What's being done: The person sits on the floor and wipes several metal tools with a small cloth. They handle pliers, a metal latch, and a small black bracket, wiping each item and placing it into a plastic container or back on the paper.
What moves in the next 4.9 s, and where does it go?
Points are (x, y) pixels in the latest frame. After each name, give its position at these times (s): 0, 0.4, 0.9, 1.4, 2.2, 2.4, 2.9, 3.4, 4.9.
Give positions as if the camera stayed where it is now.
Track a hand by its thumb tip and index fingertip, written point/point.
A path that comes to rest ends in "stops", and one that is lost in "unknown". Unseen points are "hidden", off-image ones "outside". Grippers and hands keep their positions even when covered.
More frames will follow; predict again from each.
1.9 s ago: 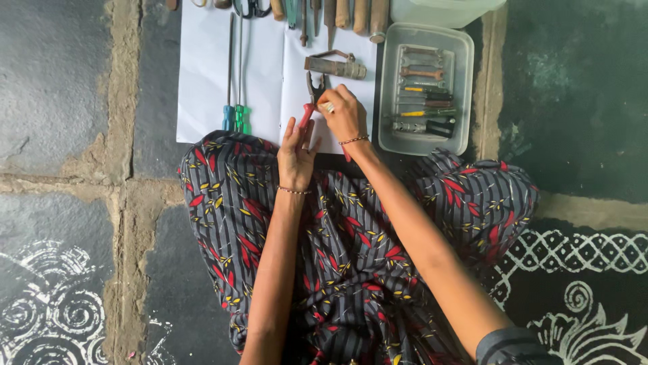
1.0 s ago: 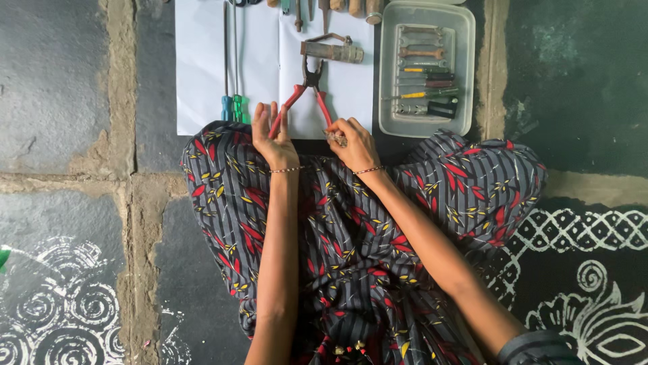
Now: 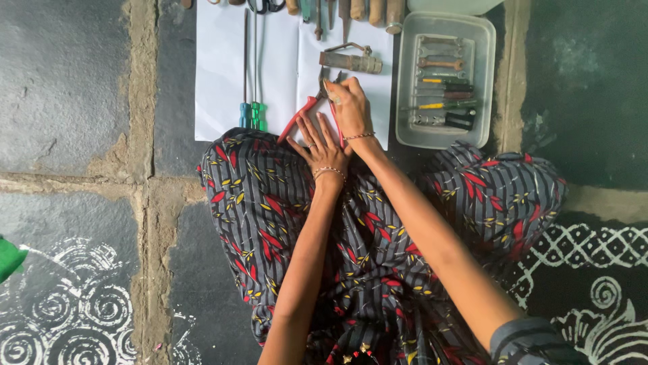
red-handled pliers: (321, 102) (320, 100) (321, 100) (328, 94) (325, 97) (325, 96) (330, 88) (331, 90) (308, 80)
small checked cloth: (333, 95) (333, 79) (330, 79) (339, 72) (330, 91) (334, 88) (332, 104) (380, 94) (386, 97)
left hand: (353, 140)/(316, 113) (360, 143)/(318, 113) (358, 141)/(318, 113) (360, 141)/(319, 112) (360, 139)/(318, 110) (360, 138)/(316, 109) (354, 148)/(307, 112) (341, 125)/(329, 121) (289, 98)/(287, 97)
right hand: (336, 97)/(328, 84) (335, 79)/(328, 69) (332, 79)/(324, 78) (342, 77)/(338, 78) (337, 90)/(326, 87) (346, 88)/(333, 84) (332, 101)/(330, 103) (380, 97)/(381, 91) (391, 99)/(392, 95)

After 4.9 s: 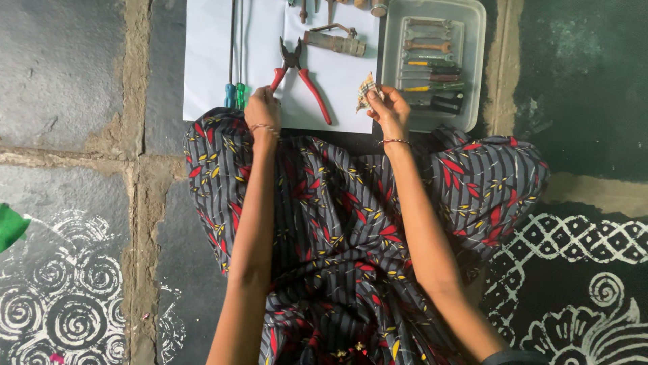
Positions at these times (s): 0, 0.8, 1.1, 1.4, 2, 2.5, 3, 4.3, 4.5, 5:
small checked cloth: (367, 91) (289, 51) (291, 50) (283, 63) (291, 21) (302, 47) (302, 50) (303, 69) (297, 66) (298, 79)
left hand: (270, 90)/(270, 89) (338, 123)/(278, 96) (342, 121)/(279, 95) stops
right hand: (371, 94)/(373, 90) (288, 57)/(285, 52) (294, 51)/(289, 49) (293, 68)/(278, 65) (297, 22)/(288, 22) (307, 47)/(298, 42) (307, 52)/(302, 49) (309, 58)/(295, 61) (311, 60)/(299, 62) (300, 76)/(295, 77)

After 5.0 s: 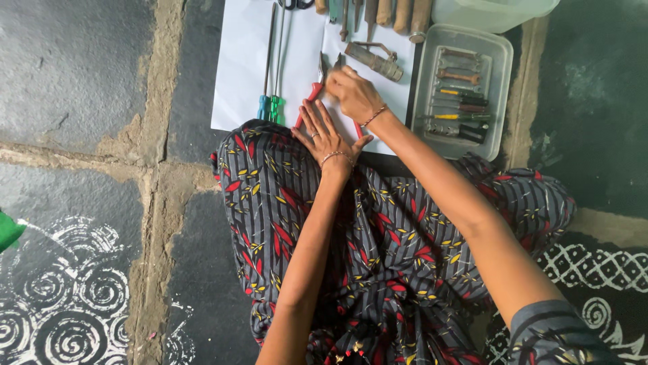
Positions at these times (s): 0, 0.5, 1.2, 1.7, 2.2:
small checked cloth: (332, 95) (338, 85) (363, 90) (356, 117) (296, 103)
left hand: (372, 138)/(314, 103) (371, 137)/(313, 100) (365, 130)/(300, 101) (360, 130)/(295, 104) (326, 120)/(294, 105)
right hand: (335, 93)/(330, 93) (352, 83)/(338, 80) (366, 100)/(363, 90) (352, 117)/(358, 112) (299, 112)/(292, 105)

